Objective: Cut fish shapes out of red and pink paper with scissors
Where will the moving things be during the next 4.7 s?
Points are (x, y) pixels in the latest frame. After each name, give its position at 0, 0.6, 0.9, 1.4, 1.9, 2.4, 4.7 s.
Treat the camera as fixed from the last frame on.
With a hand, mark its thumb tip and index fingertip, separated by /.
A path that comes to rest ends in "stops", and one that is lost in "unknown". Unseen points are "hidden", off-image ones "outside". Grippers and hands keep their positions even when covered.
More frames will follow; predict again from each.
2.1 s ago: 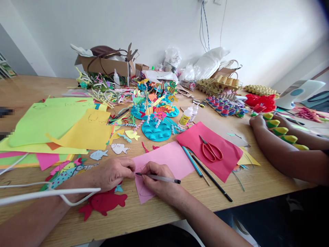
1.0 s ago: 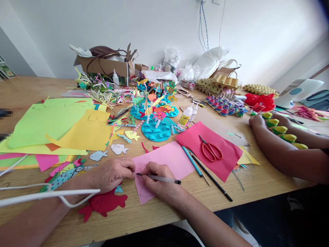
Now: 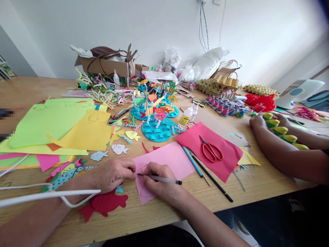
clear pen with black ends: (160, 178) (161, 178) (160, 178) (159, 179) (160, 179) (182, 184) hidden
right hand: (146, 177)/(141, 178) (146, 176)/(141, 178) (146, 177)/(141, 178) (146, 177)/(142, 180) (147, 176)/(143, 179) (159, 169)/(158, 173) (224, 202)/(213, 200)

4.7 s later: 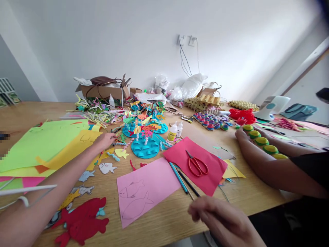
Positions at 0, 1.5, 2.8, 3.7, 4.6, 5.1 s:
red-handled scissors: (196, 164) (194, 174) (161, 204) (162, 184) (161, 199) (174, 188)
pink paper with fish drawings: (148, 189) (148, 189) (148, 189) (148, 176) (140, 191) (138, 194)
right hand: (201, 218)/(193, 217) (196, 181)/(195, 171) (164, 207)/(157, 192) (163, 183)/(158, 172) (161, 197)/(155, 185) (177, 184)/(176, 184)

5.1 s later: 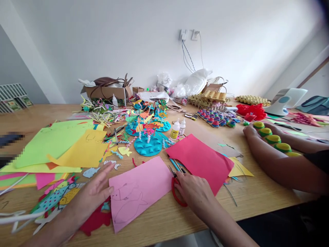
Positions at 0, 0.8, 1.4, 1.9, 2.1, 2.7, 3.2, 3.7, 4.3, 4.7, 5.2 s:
clear pen with black ends: (119, 130) (121, 127) (147, 214) (167, 207) (152, 208) (139, 222) (137, 224) (138, 225) (141, 221) (137, 223) (141, 224)
left hand: (116, 184)/(116, 164) (122, 132)/(121, 130) (152, 218)/(151, 214) (114, 182)/(124, 187) (113, 190)/(122, 199) (116, 194)/(123, 209) stops
right hand: (180, 181)/(179, 181) (185, 205)/(176, 198) (159, 188)/(147, 184) (155, 189)/(147, 188) (143, 204)/(139, 205) (133, 215)/(125, 216) (131, 215)/(124, 216) (134, 220)/(126, 223) (133, 217)/(126, 221) (131, 216)/(124, 216) (136, 223)/(130, 228)

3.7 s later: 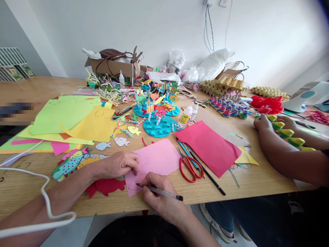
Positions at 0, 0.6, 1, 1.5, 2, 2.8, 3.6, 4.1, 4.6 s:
right hand: (147, 188)/(141, 190) (146, 186)/(140, 188) (144, 185)/(137, 184) (149, 191)/(144, 194) (149, 190)/(144, 194) (147, 188)/(141, 190) (144, 186)/(139, 187) (150, 191)/(145, 195) (147, 187)/(141, 190)

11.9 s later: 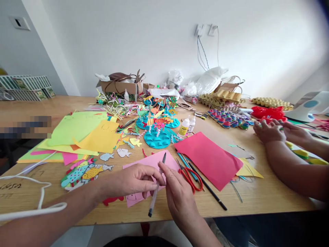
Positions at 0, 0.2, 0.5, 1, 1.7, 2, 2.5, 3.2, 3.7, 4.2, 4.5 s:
clear pen with black ends: (157, 186) (156, 180) (129, 143) (131, 125) stops
red-handled scissors: (190, 176) (190, 176) (184, 178) (184, 179) (185, 189) (186, 185) (169, 157) (160, 152) (183, 149) (186, 149) (189, 150)
pink paper with fish drawings: (151, 169) (151, 169) (151, 169) (151, 169) (151, 169) (151, 169) (155, 177) (155, 175) (163, 158) (170, 151) (177, 159)
left hand: (158, 193)/(165, 190) (159, 181)/(160, 182) (134, 141)/(135, 143) (132, 135)/(132, 132) (136, 168)/(138, 166) (136, 163)/(139, 163) (127, 177)/(136, 166) (133, 189)/(143, 181) (136, 155)/(138, 147) (143, 157)/(148, 160) (144, 160)/(149, 164)
right hand: (169, 181)/(157, 164) (169, 180)/(161, 161) (187, 179)/(180, 175) (191, 183)/(189, 180) (187, 191)/(188, 195) (187, 187)/(187, 189) (174, 162)/(169, 155) (164, 153)/(160, 152) (184, 152)/(186, 154) (188, 152)/(190, 154) (191, 156)/(192, 156)

